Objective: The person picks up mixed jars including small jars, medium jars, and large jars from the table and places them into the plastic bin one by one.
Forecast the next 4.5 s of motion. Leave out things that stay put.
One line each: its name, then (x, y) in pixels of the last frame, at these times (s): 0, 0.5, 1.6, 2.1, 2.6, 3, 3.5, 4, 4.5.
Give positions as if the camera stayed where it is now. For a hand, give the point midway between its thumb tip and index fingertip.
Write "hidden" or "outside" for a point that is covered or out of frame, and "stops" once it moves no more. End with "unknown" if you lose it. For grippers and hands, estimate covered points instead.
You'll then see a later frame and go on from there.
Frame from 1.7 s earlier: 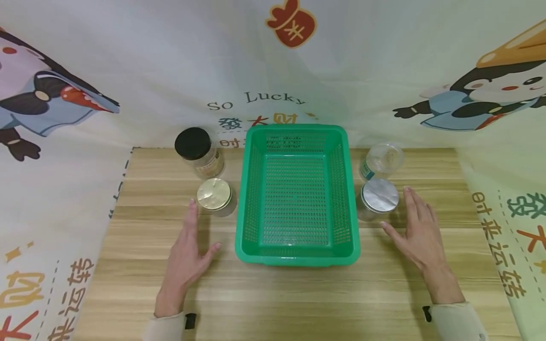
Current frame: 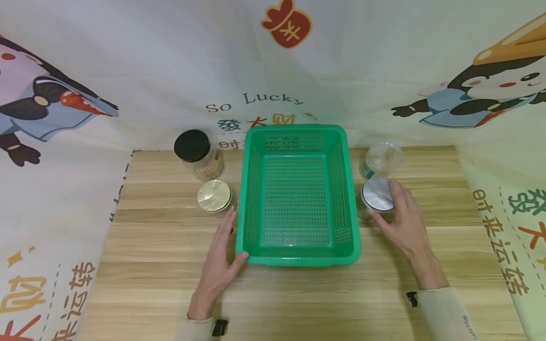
clear jar with silver lid: (378, 197) (378, 197) (377, 196) (377, 197) (379, 195) (381, 195) (383, 193) (386, 189) (384, 185)
left hand: (237, 228) (243, 225) (244, 216) stops
right hand: (365, 193) (364, 193) (364, 193) (364, 192) (367, 190) (369, 189) (371, 187) (374, 184) (373, 182)

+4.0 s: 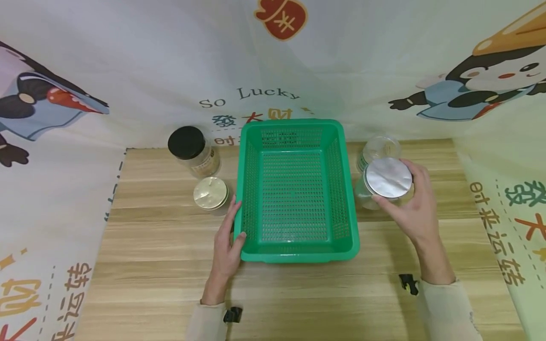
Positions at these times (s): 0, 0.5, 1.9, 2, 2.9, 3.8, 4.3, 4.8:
clear jar with silver lid: (384, 184) (382, 180) (345, 185) (340, 188) (326, 195) (317, 206) (317, 208) (317, 214)
right hand: (371, 179) (371, 177) (335, 182) (332, 184) (318, 190) (309, 202) (309, 205) (309, 211)

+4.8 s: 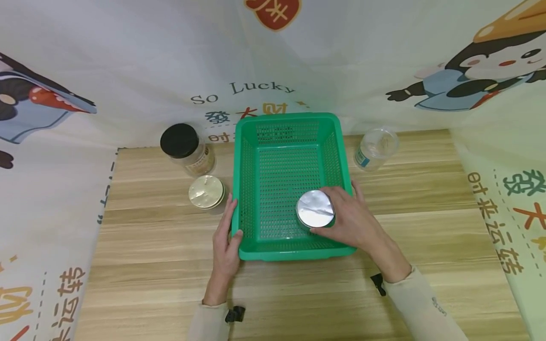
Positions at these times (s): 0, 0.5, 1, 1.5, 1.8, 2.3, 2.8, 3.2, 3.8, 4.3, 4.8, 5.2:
right hand: (307, 208) (306, 208) (313, 192) (320, 186) (327, 180) (338, 170) (344, 164) (351, 159) (358, 155) (361, 154) stops

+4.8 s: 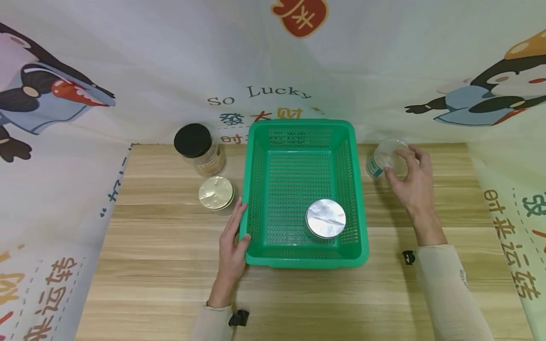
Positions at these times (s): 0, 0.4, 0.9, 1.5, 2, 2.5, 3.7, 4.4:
clear plastic jar with teal label: (389, 158) (389, 158) (388, 157) (389, 157) (392, 156) (396, 159) (394, 156) (380, 150)
right hand: (376, 162) (377, 160) (378, 158) (378, 158) (383, 156) (386, 156) (385, 153) (372, 151)

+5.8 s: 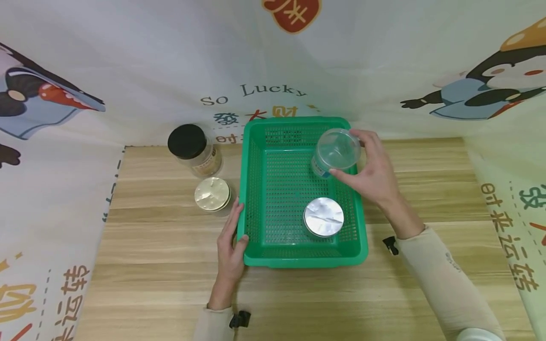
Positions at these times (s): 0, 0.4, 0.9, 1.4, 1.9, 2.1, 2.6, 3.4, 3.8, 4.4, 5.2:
clear plastic jar with teal label: (334, 153) (332, 157) (329, 162) (326, 166) (323, 170) (322, 172) (321, 174) stops
right hand: (329, 153) (326, 155) (322, 162) (319, 165) (315, 168) (314, 169) (312, 170) (311, 172) (312, 171) (321, 169) (332, 168)

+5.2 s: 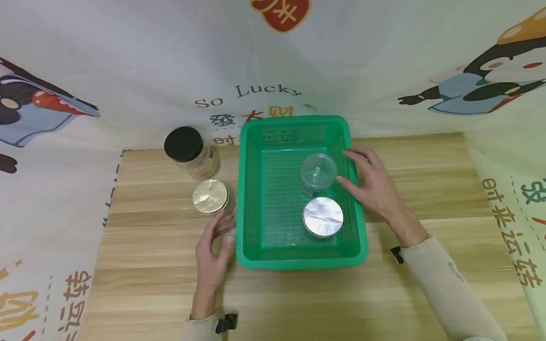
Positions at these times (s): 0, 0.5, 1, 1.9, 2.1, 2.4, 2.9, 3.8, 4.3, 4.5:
left hand: (225, 220) (221, 222) (210, 222) (203, 211) (202, 208) (203, 204) (206, 198) (211, 193) stops
right hand: (330, 167) (336, 169) (338, 174) stops

